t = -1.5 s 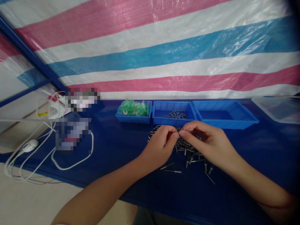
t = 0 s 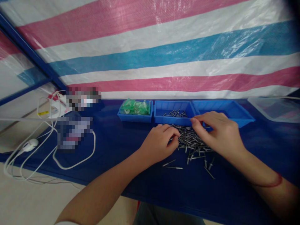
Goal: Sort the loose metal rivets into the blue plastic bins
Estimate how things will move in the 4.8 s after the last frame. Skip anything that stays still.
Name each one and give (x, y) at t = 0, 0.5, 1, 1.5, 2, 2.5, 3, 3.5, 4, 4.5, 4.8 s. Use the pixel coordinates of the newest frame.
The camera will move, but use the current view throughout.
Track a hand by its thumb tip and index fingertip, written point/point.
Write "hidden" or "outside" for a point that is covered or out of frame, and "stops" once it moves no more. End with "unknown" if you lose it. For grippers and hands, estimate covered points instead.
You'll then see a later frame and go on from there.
left hand: (177, 139)/(179, 140) (181, 146)/(177, 146) (181, 150)/(176, 145) (180, 149)/(174, 146) (176, 130)/(174, 135) (181, 135)/(180, 136) (178, 131)/(177, 134) (181, 140)/(177, 138) (183, 152)/(178, 147) (180, 148)/(178, 146) (177, 146)/(178, 145)
right hand: (193, 122)/(192, 125) (189, 131)/(191, 136) (188, 132)/(189, 137) (188, 131)/(188, 136) (179, 134)/(177, 134) (181, 131)/(179, 131) (183, 132)/(179, 130) (176, 110)/(176, 110) (187, 128)/(184, 127) (186, 132)/(184, 133) (186, 131)/(185, 133)

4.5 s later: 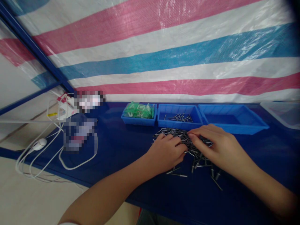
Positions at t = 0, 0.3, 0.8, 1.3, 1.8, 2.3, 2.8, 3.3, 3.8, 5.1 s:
metal rivet: hidden hidden hidden hidden hidden (182, 141) (184, 135) (184, 139) (185, 135) hidden
left hand: (185, 155)/(183, 152) (181, 152)/(183, 150) (183, 152)/(181, 149) (182, 150)/(178, 149) (182, 152)/(178, 150) (182, 141)/(178, 141) (185, 140)/(185, 137) (189, 144)/(183, 145) (185, 139)/(180, 140) (188, 152)/(186, 147)
right hand: (191, 137)/(189, 139) (192, 137)/(190, 139) (193, 137)/(191, 140) (191, 138)/(190, 140) (191, 139)/(189, 142) (187, 142)/(185, 141) (189, 139)/(186, 138) (189, 141)/(185, 141) (189, 140)/(183, 138) (194, 135)/(189, 132)

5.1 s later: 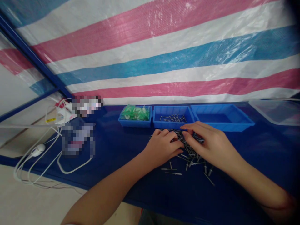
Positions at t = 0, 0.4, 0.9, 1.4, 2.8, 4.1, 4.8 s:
metal rivet: hidden (181, 138) (178, 133) (179, 135) hidden hidden hidden
left hand: (182, 151)/(180, 146) (182, 144)/(179, 143) (175, 135)/(177, 136) (180, 139)/(180, 140) (177, 140)/(177, 137) (184, 140)/(182, 140) (184, 140)/(184, 140)
right hand: (185, 134)/(182, 131) (186, 136)/(181, 136) (182, 138)/(178, 137) (181, 138)/(179, 137) (179, 111)/(179, 110) (185, 139)/(183, 138) (187, 136)/(185, 136)

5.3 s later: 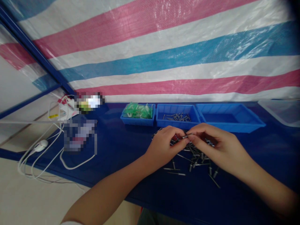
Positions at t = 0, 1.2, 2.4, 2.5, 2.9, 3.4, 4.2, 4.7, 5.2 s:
left hand: (190, 141)/(185, 141) (182, 147)/(181, 145) (188, 152)/(182, 146) (187, 151)/(182, 146) (189, 148)/(182, 145) (189, 150)/(184, 148) (188, 145)/(184, 144) (185, 137)/(184, 137) (184, 136)/(185, 135)
right hand: (190, 138)/(188, 138) (198, 126)/(197, 127) (190, 138)/(187, 139) (190, 138)/(187, 139) (190, 139)/(187, 142) (190, 140)/(187, 143) (191, 141)/(190, 144) (188, 140)/(181, 139) (186, 140)/(181, 138)

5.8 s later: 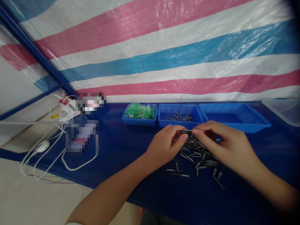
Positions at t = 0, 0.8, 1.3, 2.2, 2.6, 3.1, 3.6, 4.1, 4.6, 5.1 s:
metal rivet: hidden hidden hidden hidden (185, 136) (187, 134) (187, 135) (190, 117) hidden hidden
left hand: (186, 137)/(186, 131) (177, 142)/(180, 141) (184, 147)/(180, 146) (182, 148)/(179, 148) (182, 138)/(182, 139) (188, 139)/(189, 140) (189, 140)/(187, 139) (186, 140)/(186, 137) (185, 153)/(182, 150) (185, 152)/(182, 150)
right hand: (195, 135)/(194, 135) (196, 125)/(192, 124) (195, 134)/(193, 135) (193, 137)/(191, 140) (190, 138)/(187, 139) (192, 136)/(189, 136) (192, 138)/(188, 136) (196, 123)/(192, 122) (190, 129)/(189, 125) (192, 137)/(191, 136)

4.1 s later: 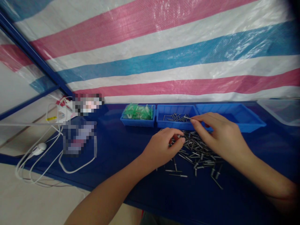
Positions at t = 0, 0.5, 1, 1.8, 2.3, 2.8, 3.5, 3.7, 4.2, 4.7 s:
metal rivet: hidden hidden hidden hidden (184, 139) (185, 135) (186, 134) (186, 134) (185, 113) hidden
left hand: (184, 141)/(184, 137) (183, 153)/(180, 150) (184, 153)/(181, 150) (183, 155)/(180, 152) (185, 143)/(182, 143) (183, 138)/(184, 137) (183, 136)/(184, 134) (183, 137)/(184, 136) (184, 146)/(184, 143) (185, 153)/(182, 151)
right hand: (194, 124)/(190, 122) (188, 129)/(187, 125) (190, 138)/(189, 137) (188, 140)/(186, 142) (187, 141)/(186, 143) (191, 139)/(185, 135) (188, 139)/(185, 137) (191, 139)/(189, 136) (186, 116)/(184, 113) (193, 131)/(189, 128)

